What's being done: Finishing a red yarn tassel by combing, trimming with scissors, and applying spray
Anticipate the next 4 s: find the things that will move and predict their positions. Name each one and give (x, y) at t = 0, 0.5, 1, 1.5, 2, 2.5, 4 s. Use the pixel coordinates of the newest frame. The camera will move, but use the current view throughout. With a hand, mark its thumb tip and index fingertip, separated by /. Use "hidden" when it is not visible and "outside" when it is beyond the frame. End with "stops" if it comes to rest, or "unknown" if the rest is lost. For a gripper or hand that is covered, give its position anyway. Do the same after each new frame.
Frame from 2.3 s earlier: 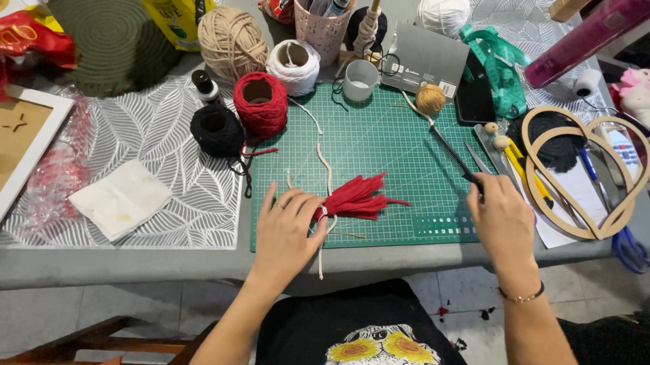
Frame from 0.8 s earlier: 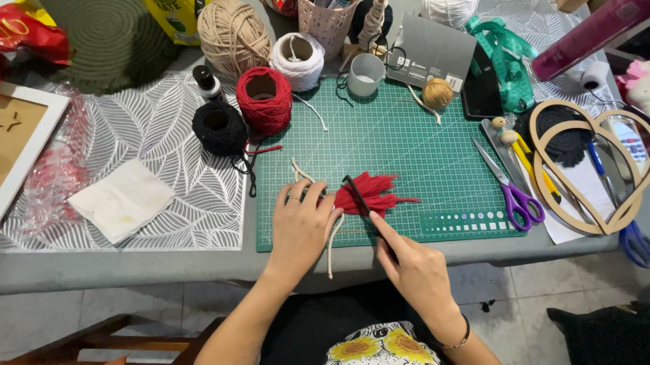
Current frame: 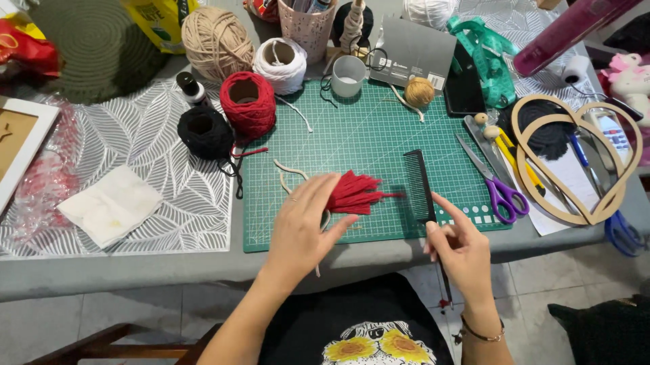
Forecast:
black tail comb: (430, 218) (453, 235) (400, 216) (448, 220) (494, 224) (492, 231) (388, 214)
left hand: (358, 217)/(341, 176) (395, 243)/(393, 221) (328, 208)/(326, 195) (362, 203)/(359, 190) (404, 199)/(410, 199) (452, 277)/(433, 281) (322, 203)/(318, 201)
right hand: (429, 226)/(430, 196) (449, 248)/(455, 218) (396, 232)/(397, 204) (442, 232)/(450, 203) (485, 236)/(500, 208) (489, 243)/(497, 229) (393, 228)/(391, 206)

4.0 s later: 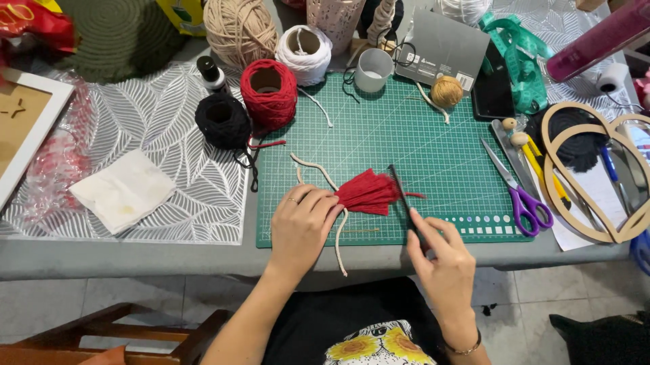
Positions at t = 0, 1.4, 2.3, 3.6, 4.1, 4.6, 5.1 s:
red yarn tassel: (364, 193) (364, 194) (371, 194) (363, 193) (373, 193) (381, 179) (362, 187)
black tail comb: (410, 220) (392, 212) (401, 208) (477, 185) stops
left hand: (340, 202)/(336, 201) (335, 202)/(341, 202) (385, 239)/(364, 182) (357, 233)/(340, 187) (389, 234)/(364, 182) (364, 229)/(353, 180) (370, 234)/(345, 186)
right hand: (412, 233)/(411, 211) (397, 228)/(395, 205) (402, 223)/(401, 200) (390, 221)/(390, 175) (395, 193)/(392, 194) (358, 239)/(352, 180) (347, 236)/(363, 174)

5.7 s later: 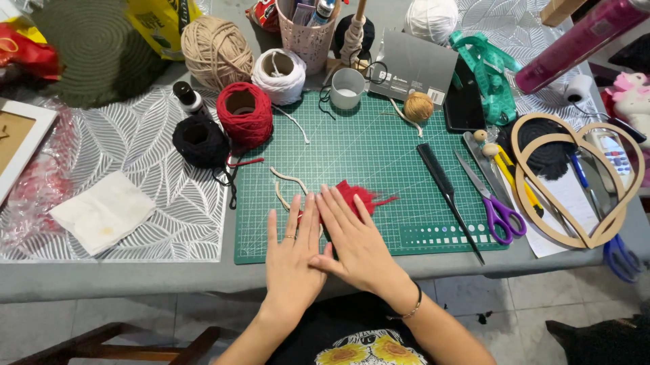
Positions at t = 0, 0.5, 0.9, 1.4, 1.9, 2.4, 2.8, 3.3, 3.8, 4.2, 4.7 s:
red yarn tassel: (350, 198) (338, 208) (338, 208) (337, 207) (334, 202) stops
black tail comb: (449, 198) (449, 198) (447, 193) (449, 195) (454, 185) (374, 206) (375, 201) (389, 190) (386, 193) (389, 189) (357, 212)
left hand: (329, 241)/(317, 202) (324, 236)/(300, 198) (300, 226)/(293, 215) (314, 220)/(307, 212) (313, 219)/(306, 211) (321, 215)/(314, 207) (318, 213)/(312, 215) (319, 213)/(313, 218) (321, 217)/(318, 204) (322, 218)/(319, 204) (351, 243)/(326, 198)
right hand: (307, 262)/(316, 197) (385, 213)/(388, 173) (442, 198)/(444, 183) (452, 189)/(465, 178) (455, 189)/(457, 185) (382, 210)/(370, 199) (385, 205)/(371, 197) (394, 196)/(387, 183) (388, 195)/(377, 185) (389, 194)/(383, 179) (363, 222)/(354, 200)

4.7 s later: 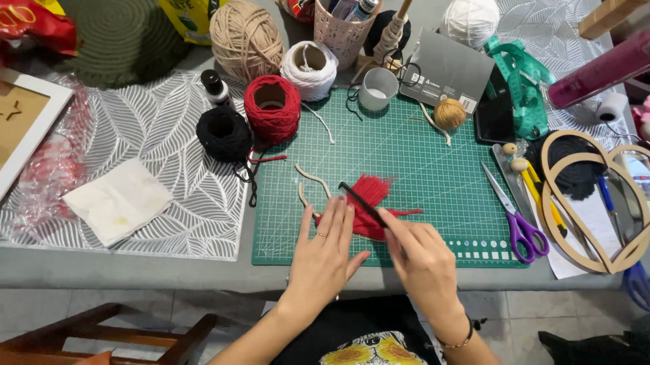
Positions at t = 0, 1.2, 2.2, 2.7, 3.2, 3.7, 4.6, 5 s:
red yarn tassel: (363, 208) (365, 213) (368, 218) (366, 216) (360, 215) (364, 216) (361, 220) (364, 222)
black tail comb: (383, 222) (428, 196) (393, 217) (429, 216) (388, 237) (475, 209) (397, 199) (437, 209)
left hand: (372, 252)/(351, 205) (374, 261)/(354, 207) (387, 266)/(355, 203) (384, 267)/(352, 203) (372, 271)/(340, 204) (351, 254)/(339, 208) (333, 245)/(346, 211) (336, 247)/(345, 210)
right hand: (389, 233)/(382, 210) (427, 201)/(424, 184) (395, 226)/(389, 212) (423, 216)/(421, 198) (384, 243)/(383, 218) (469, 213)/(463, 201) (395, 208)/(385, 208) (467, 212)/(426, 225)

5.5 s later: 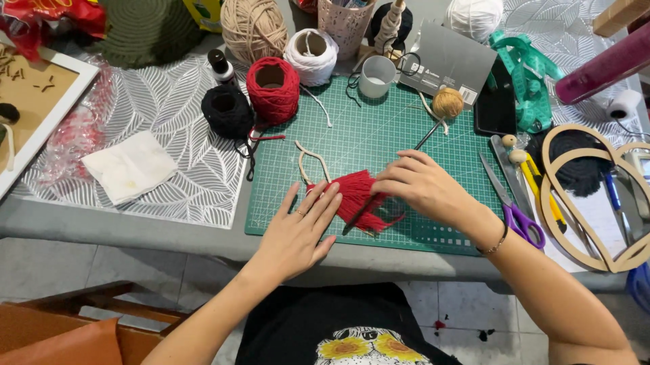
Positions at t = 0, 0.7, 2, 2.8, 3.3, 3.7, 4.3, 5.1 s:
red yarn tassel: (352, 199) (366, 204) (364, 200) (369, 201) (363, 199) (367, 194) (369, 201) (371, 201)
black tail comb: (389, 181) (428, 194) (495, 210) stops
left hand: (337, 236)/(343, 195) (370, 243)/(363, 188) (345, 212)/(344, 201) (363, 230)/(351, 184) (369, 241)/(356, 192) stops
right hand: (381, 189)/(374, 188) (426, 197)/(410, 203) (401, 213)/(395, 213) (382, 234)/(422, 192) (343, 228)/(360, 176) (347, 234)/(351, 188) (437, 229)/(451, 215) (405, 163)/(403, 155)

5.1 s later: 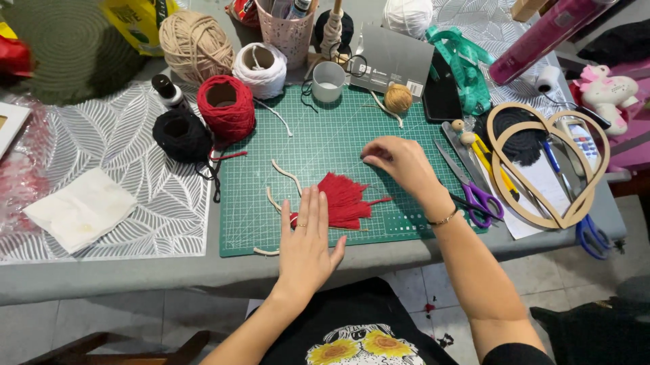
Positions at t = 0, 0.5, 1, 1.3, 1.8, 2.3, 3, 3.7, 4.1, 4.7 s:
left hand: (347, 237)/(325, 194) (347, 237)/(324, 194) (347, 236)/(322, 194) (347, 236)/(322, 194) (352, 241)/(331, 195) (356, 254)/(346, 209) (330, 241)/(326, 211) (321, 229)/(323, 218) (339, 242)/(332, 209) (316, 233)/(315, 212)
right hand: (367, 161)/(363, 153) (378, 196)/(379, 188) (387, 199)/(388, 192) (385, 193)/(387, 189) (491, 286)/(479, 279) (346, 253)/(352, 202) (358, 221)/(356, 215) (356, 216)/(361, 217) (333, 262)/(335, 215) (304, 260)/(305, 191)

